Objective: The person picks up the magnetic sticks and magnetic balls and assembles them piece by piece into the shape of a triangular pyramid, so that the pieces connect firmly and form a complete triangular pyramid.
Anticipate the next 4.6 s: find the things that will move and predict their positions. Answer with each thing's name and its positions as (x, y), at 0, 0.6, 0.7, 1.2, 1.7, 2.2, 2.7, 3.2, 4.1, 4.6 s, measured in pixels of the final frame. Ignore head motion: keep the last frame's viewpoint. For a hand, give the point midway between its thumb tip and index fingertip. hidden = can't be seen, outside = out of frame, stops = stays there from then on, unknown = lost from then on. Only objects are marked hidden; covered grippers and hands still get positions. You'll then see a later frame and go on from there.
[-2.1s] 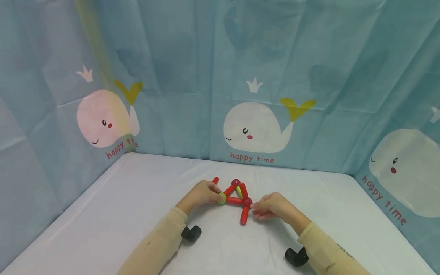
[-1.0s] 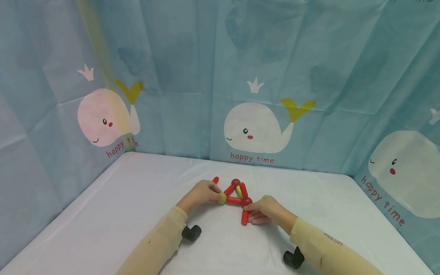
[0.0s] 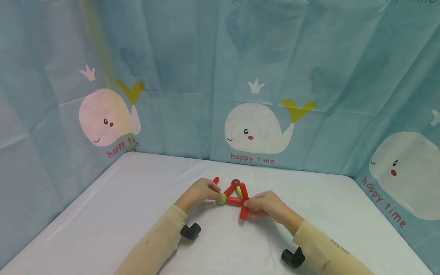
red magnetic stick: (244, 212) (236, 205) (236, 205) (235, 204) (221, 184) (226, 183) (229, 188) (228, 189) (233, 195) (233, 196)
left hand: (218, 196) (227, 200) (228, 201) (231, 205) (225, 194) (221, 187) (223, 190) (219, 196) (223, 205) (220, 191)
right hand: (242, 206) (236, 199) (235, 199) (235, 198) (248, 188) (246, 191) (244, 199) (247, 203) (250, 199) (250, 200)

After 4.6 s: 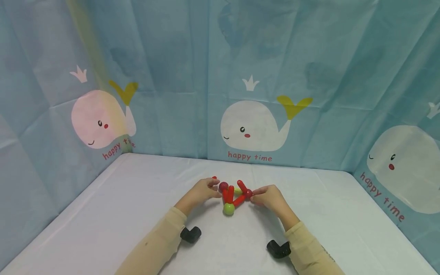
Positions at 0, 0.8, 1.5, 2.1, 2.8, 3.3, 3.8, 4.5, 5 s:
red magnetic stick: (230, 195) (242, 202) (242, 199) stops
red magnetic stick: (214, 179) (214, 179) (211, 183) (212, 181) (212, 191) (217, 186) (223, 188) (226, 191) (226, 192)
left hand: (217, 190) (216, 199) (206, 181) (206, 185) (204, 196) (210, 191) (217, 190) (221, 195) (224, 187)
right hand: (248, 199) (243, 202) (241, 206) (241, 206) (242, 206) (241, 206) (241, 206) (242, 206) (237, 195)

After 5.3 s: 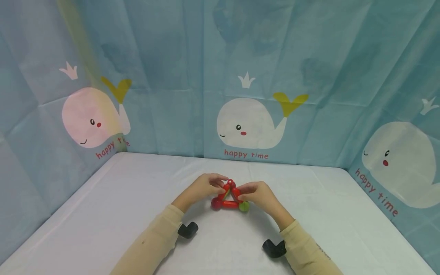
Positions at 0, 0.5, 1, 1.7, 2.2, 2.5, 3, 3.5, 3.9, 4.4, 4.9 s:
left hand: (222, 186) (224, 189) (224, 190) (220, 191) (212, 200) stops
right hand: (233, 195) (233, 195) (233, 195) (236, 197) (240, 200) (256, 188) (262, 194) (260, 198) (259, 199) stops

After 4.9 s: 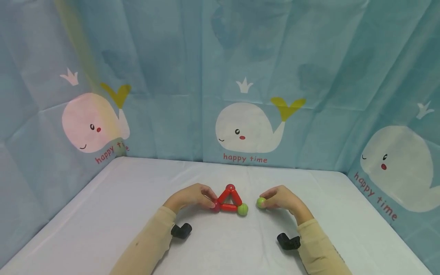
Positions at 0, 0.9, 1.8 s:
green magnetic ball: (261, 202) (246, 188) (232, 183)
right hand: (257, 204) (241, 188) (228, 183)

